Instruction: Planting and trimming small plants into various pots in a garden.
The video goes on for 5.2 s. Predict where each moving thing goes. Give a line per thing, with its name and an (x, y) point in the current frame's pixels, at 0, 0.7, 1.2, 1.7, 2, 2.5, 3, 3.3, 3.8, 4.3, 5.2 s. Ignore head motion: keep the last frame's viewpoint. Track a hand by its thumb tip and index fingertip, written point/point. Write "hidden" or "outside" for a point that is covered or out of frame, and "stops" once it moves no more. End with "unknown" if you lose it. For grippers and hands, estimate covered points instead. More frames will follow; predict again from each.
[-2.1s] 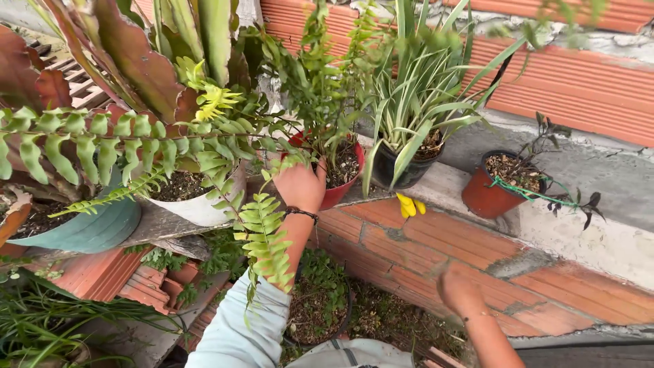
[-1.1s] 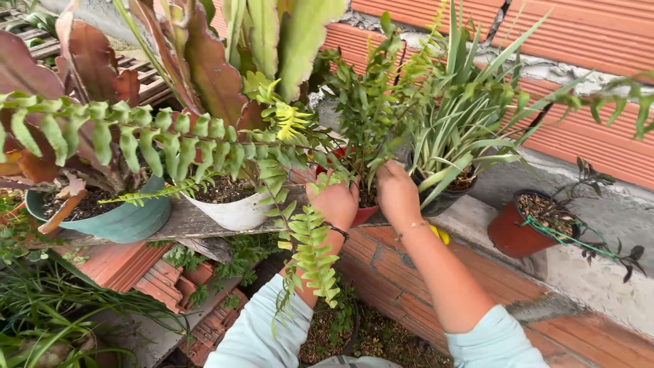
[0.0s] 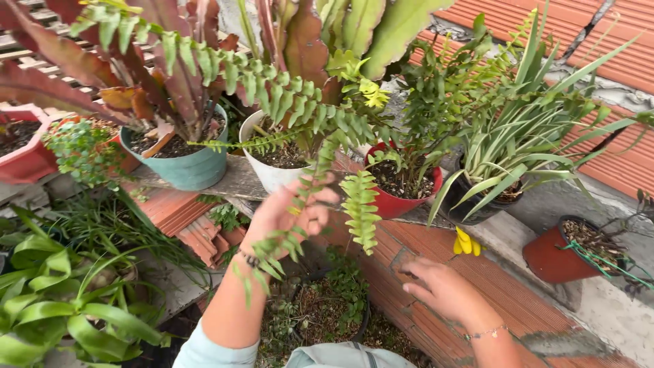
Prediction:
left hand: (285, 182)/(328, 180) (306, 275)/(326, 249) (299, 247)/(325, 231) (396, 187)/(384, 169) (407, 181)/(387, 175) (408, 177)/(386, 183) (403, 175)/(384, 178) (403, 171)/(381, 169) (407, 172)/(385, 173) (386, 179)/(385, 161) (370, 182)/(368, 178)
right hand: (407, 288)/(405, 269) (424, 170)/(427, 160) (434, 174)/(428, 173) (430, 172)/(435, 174) (425, 175)/(433, 174) (428, 169)/(435, 172) (415, 180)/(417, 179) (422, 177)/(424, 177) (442, 216)/(443, 224) (423, 188)/(424, 183) (398, 187)/(387, 175)

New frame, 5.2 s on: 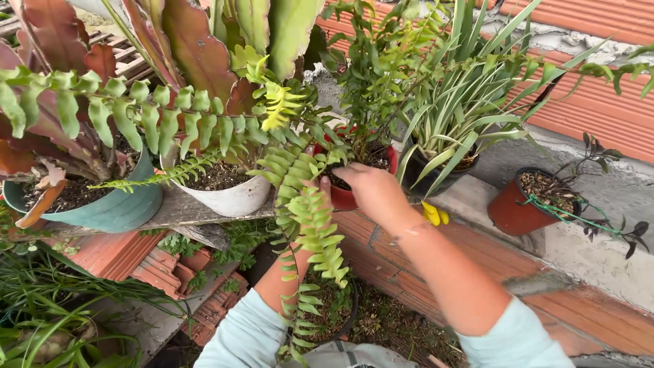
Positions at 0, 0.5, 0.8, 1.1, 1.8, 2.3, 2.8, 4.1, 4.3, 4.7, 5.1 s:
red pot with fern: (356, 162) (355, 162) (352, 167) (358, 172) (360, 170) (360, 169) (362, 168) (366, 172) (367, 172) (353, 176) (353, 176)
left hand: (327, 178)/(324, 173) (316, 184)/(331, 186) (323, 179)/(319, 178) (326, 170)/(310, 148) (330, 162)/(319, 144) (329, 164)/(316, 146) (336, 162)/(321, 143) (339, 173)/(321, 164) (310, 178)/(310, 163) (312, 195)/(308, 187) (346, 143)/(346, 128)
right hand: (353, 183)/(339, 173) (348, 178)/(341, 172) (347, 197)/(343, 193) (383, 208)/(385, 204) (385, 166)/(387, 165) (391, 185)/(397, 186) (389, 141)/(396, 132) (380, 30)/outside (357, 4)/(365, 4) (367, 10)/(374, 19) (394, 43)/(392, 59)

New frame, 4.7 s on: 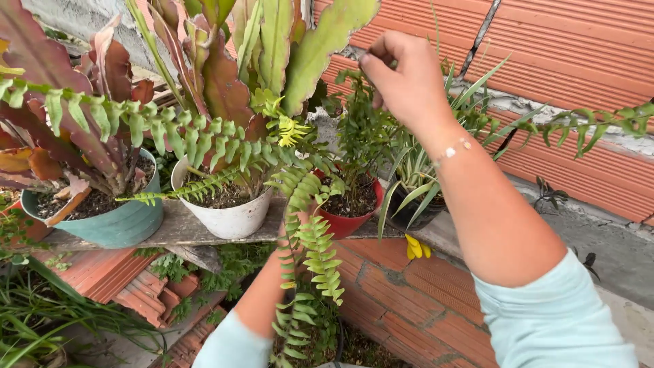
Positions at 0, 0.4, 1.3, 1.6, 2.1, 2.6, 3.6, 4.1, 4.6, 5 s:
red pot with fern: (348, 200) (348, 200) (348, 200) (348, 200) (348, 200) (348, 200) (354, 161) (362, 158) stops
small brown pot with dark-leaved plant and green string: (496, 216) (496, 216) (496, 216) (496, 216) (496, 216) (496, 216) (502, 217) (509, 220) (499, 216) (499, 216)
left hand: (303, 215)/(300, 208) (346, 149)/(346, 137) (334, 101)/(341, 84) (324, 159)/(312, 161) (365, 346)/(365, 338) (334, 228)/(314, 216) (338, 180)/(345, 183) (353, 167)/(353, 168) (313, 175)/(311, 153) (331, 237)/(333, 190)
right hand: (363, 59)/(367, 66) (382, 83)/(380, 95) (379, 177)/(386, 174) (431, 150)/(442, 151) (413, 215)/(430, 192) (426, 215)/(448, 197) (475, 243)/(503, 235) (476, 246)/(509, 235) (359, 195)/(350, 180) (354, 156)/(369, 140)

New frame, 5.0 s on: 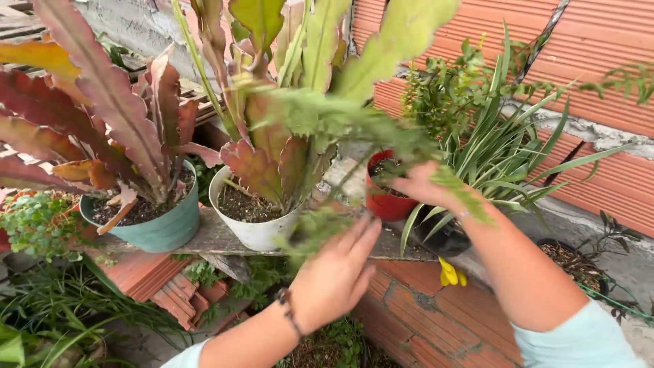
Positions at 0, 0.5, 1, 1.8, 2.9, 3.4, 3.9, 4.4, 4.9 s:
small brown pot with dark-leaved plant and green string: (567, 266) (567, 266) (567, 266) (567, 266) (527, 266) (375, 224) (356, 212) stops
left hand: (367, 268)/(371, 220) (358, 200)/(347, 162) (350, 201)/(340, 157) (346, 283)/(347, 260) (343, 298)/(341, 299) (339, 272)/(338, 255) (341, 239)/(327, 210) (351, 223)/(337, 203) (349, 220)/(329, 194)
right hand: (392, 181)/(408, 165) (384, 152)/(378, 144) (433, 125)/(423, 128) (400, 191)/(389, 176) (532, 296)/(550, 295) (392, 252)/(401, 244) (370, 239)/(384, 226) (385, 220)/(382, 209) (390, 221)/(390, 224)

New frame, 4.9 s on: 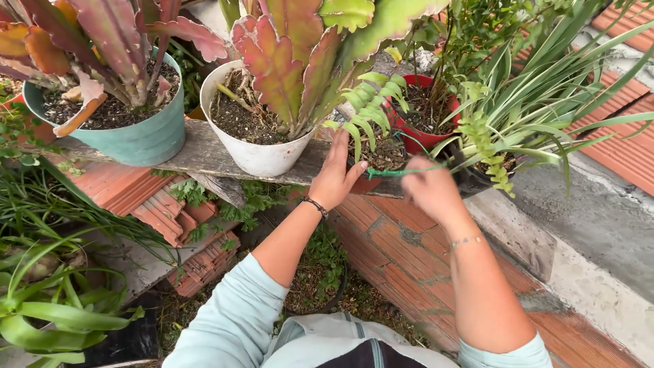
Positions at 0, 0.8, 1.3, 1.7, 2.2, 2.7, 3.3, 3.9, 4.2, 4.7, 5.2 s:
left hand: (364, 163)/(343, 128) (363, 144)/(358, 140) (357, 146)/(345, 147) (359, 144)/(349, 146) (350, 141)/(341, 141) (353, 142)/(345, 134) (362, 136)/(363, 130) (354, 140)/(347, 136) (351, 140)/(342, 140) (343, 146)/(338, 146) (356, 142)/(350, 137)
right hand: (412, 170)/(410, 173) (377, 187)/(379, 165) (374, 182)/(374, 169) (370, 173)/(373, 158) (350, 173)/(357, 164) (354, 181)/(365, 178) (372, 181)/(381, 171) (370, 183)/(386, 164) (369, 179)/(383, 164) (352, 176)/(358, 161) (370, 191)/(365, 173)

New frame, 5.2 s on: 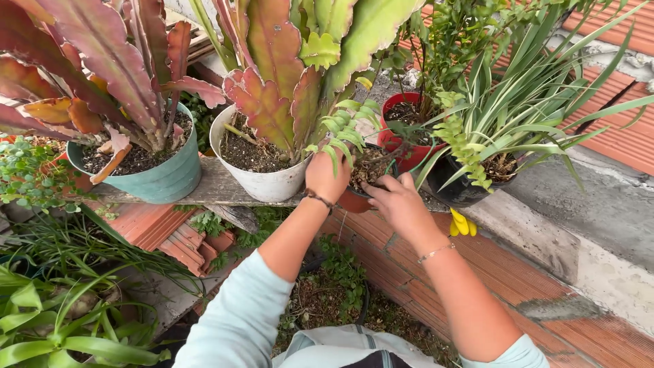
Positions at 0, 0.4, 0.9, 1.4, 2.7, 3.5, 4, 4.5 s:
left hand: (352, 158)/(347, 154) (347, 159)/(340, 153) (344, 162)/(336, 159) (353, 168)/(345, 158) (347, 162)/(348, 157) (350, 169)/(347, 170) (343, 201)/(329, 189) (345, 176)/(326, 152)
right hand: (370, 203)/(363, 186) (363, 181)/(363, 162) (357, 169)/(358, 165) (363, 171)/(360, 166) (361, 171)/(364, 168) (359, 168)/(361, 164) (366, 175)/(364, 159) (364, 197)/(366, 187)

